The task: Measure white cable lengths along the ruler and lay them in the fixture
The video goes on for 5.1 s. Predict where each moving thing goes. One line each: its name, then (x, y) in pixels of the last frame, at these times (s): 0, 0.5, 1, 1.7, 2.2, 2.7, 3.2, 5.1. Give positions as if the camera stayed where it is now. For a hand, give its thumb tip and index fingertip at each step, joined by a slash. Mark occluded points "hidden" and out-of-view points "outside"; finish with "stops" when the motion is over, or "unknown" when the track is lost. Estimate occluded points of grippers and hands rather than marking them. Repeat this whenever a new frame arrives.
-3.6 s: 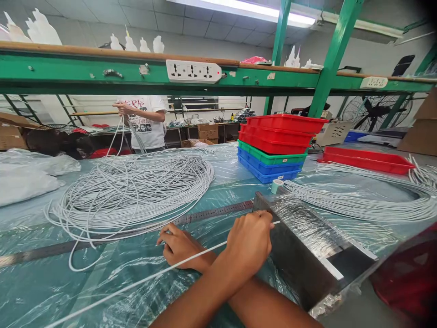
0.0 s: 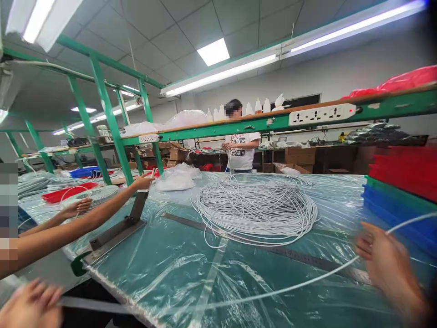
white cable length: hidden hidden hidden (178, 278) (292, 284) (273, 266) (277, 279) (229, 271)
right hand: (353, 217)/(347, 215) (299, 239)/(296, 224) (289, 269)/(278, 260) (276, 264)/(270, 260) (272, 265)/(270, 259) (276, 266)/(271, 259) (277, 266)/(272, 260) (269, 259)/(260, 279)

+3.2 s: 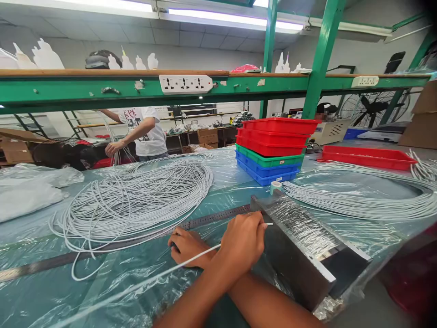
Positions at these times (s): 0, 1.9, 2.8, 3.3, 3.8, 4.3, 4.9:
white cable length: (154, 277) (99, 310) outside hidden hidden hidden hidden
left hand: (260, 226)/(261, 230) (267, 241)/(262, 234) unknown
right hand: (174, 250)/(169, 247) (148, 259)/(140, 289) (169, 229)/(166, 228) unknown

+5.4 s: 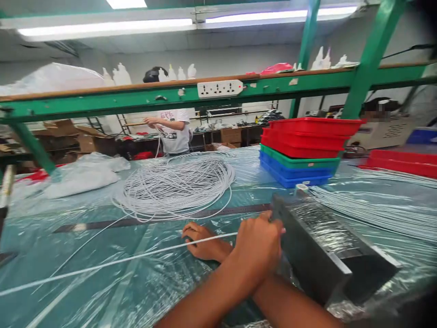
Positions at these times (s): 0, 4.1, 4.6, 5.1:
white cable length: (133, 258) (128, 257) (183, 265) hidden
right hand: (189, 243)/(180, 240) (201, 213)/(194, 220) (240, 180)/(242, 181) (209, 174)/(210, 173)

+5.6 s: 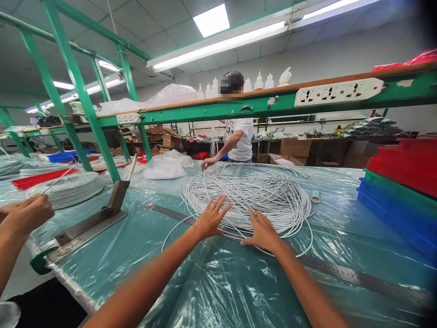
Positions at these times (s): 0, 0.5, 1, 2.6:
bundle of cut white cables: (239, 233) (247, 233) (243, 236) (250, 166)
left hand: (220, 233)/(233, 203) (240, 240)/(244, 219) (234, 240)/(234, 235) (149, 132)/(150, 144)
right hand: (244, 239)/(249, 208) (251, 225)/(247, 223) (255, 240)/(251, 237) (365, 156)/(376, 177)

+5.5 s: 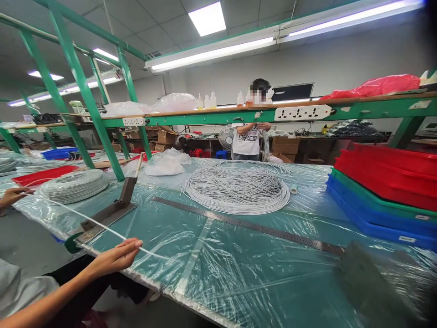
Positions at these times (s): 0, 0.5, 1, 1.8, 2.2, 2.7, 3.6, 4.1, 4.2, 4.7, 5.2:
white cable length: (92, 220) (92, 220) (92, 220) (92, 220) (129, 237) (244, 253) (255, 244) (237, 240) (238, 242) (246, 240) (248, 240)
left hand: (143, 253)/(129, 250) (143, 243)/(142, 250) (178, 312)/(188, 310) (164, 304)/(187, 294) (172, 283)/(175, 290) (317, 268)/(316, 270) (373, 289)/(363, 281) (376, 294)/(365, 282) (376, 292)/(365, 282) (373, 289)/(365, 282) (370, 292)/(366, 281)

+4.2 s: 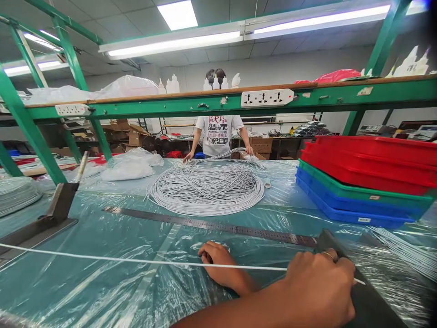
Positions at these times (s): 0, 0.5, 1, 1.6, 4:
left hand: (352, 290)/(340, 279) (348, 287)/(340, 279) (346, 291)/(340, 277) (345, 291)/(340, 277) (192, 198)/(181, 192)
right hand: (205, 258)/(198, 258) (205, 259)/(198, 259) (203, 257)/(199, 260) (201, 262)/(195, 279) (264, 168)/(268, 160)

